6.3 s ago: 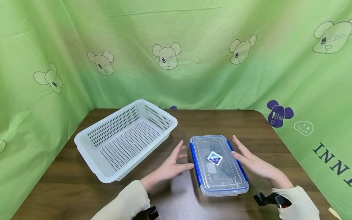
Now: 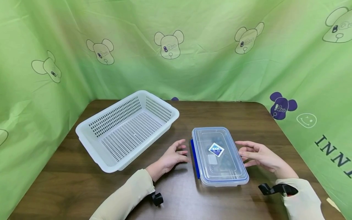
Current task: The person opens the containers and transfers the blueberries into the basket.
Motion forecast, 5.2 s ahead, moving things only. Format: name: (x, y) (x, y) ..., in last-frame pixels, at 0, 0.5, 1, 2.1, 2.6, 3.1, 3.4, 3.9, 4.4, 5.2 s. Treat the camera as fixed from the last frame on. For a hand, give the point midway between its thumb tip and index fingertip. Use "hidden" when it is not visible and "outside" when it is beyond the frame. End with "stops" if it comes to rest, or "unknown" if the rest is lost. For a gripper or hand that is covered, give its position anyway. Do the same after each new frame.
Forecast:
clear plastic lid with diamond sticker: (219, 155) (219, 154) (221, 155) (261, 152) (269, 155) (262, 163) (260, 163) stops
left hand: (197, 151) (206, 153) (207, 153) (247, 145) (263, 145) (267, 142) (268, 144) (262, 139) (244, 139) (221, 144)
right hand: (248, 149) (249, 154) (251, 153) (291, 152) unknown

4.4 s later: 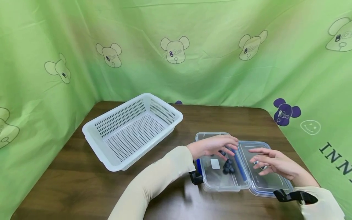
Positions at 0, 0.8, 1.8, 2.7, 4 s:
blueberry: (212, 153) (212, 153) hidden (206, 121) (146, 117)
left hand: (247, 143) (224, 147) (224, 153) (215, 121) (156, 116)
right hand: (263, 154) (251, 159) (251, 159) (252, 160) (248, 160)

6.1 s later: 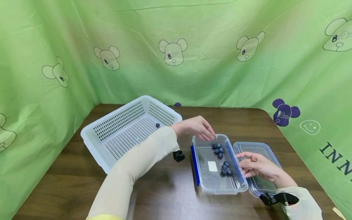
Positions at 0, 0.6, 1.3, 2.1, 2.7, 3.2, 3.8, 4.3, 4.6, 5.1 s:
blueberry: (224, 173) (224, 173) (222, 174) (227, 168) (212, 135) (180, 111) (153, 116) (152, 125) (159, 131) (159, 131)
left hand: (222, 138) (232, 163) (233, 174) (235, 164) (220, 135) (188, 112) (161, 116) (160, 126) (160, 127) (164, 120)

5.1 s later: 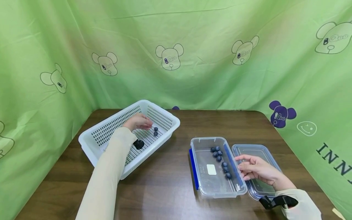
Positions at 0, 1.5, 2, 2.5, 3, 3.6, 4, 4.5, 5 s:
blueberry: (228, 175) (228, 175) (228, 175) (228, 175) (229, 179) (227, 171) (226, 164) (225, 156) (206, 127)
left hand: (162, 123) (220, 139) (235, 167) (237, 177) (239, 179) (239, 180) (240, 174) (235, 155) (215, 128)

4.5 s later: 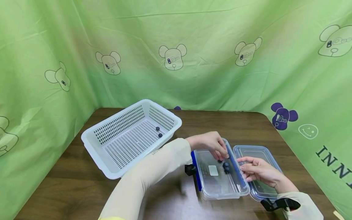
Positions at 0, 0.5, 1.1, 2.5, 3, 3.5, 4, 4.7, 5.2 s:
blueberry: (226, 157) (208, 128) (171, 110) (155, 131) stops
left hand: (236, 157) (217, 129) (179, 111) (165, 128) (179, 115) (214, 131) (232, 159) (235, 171) (237, 176)

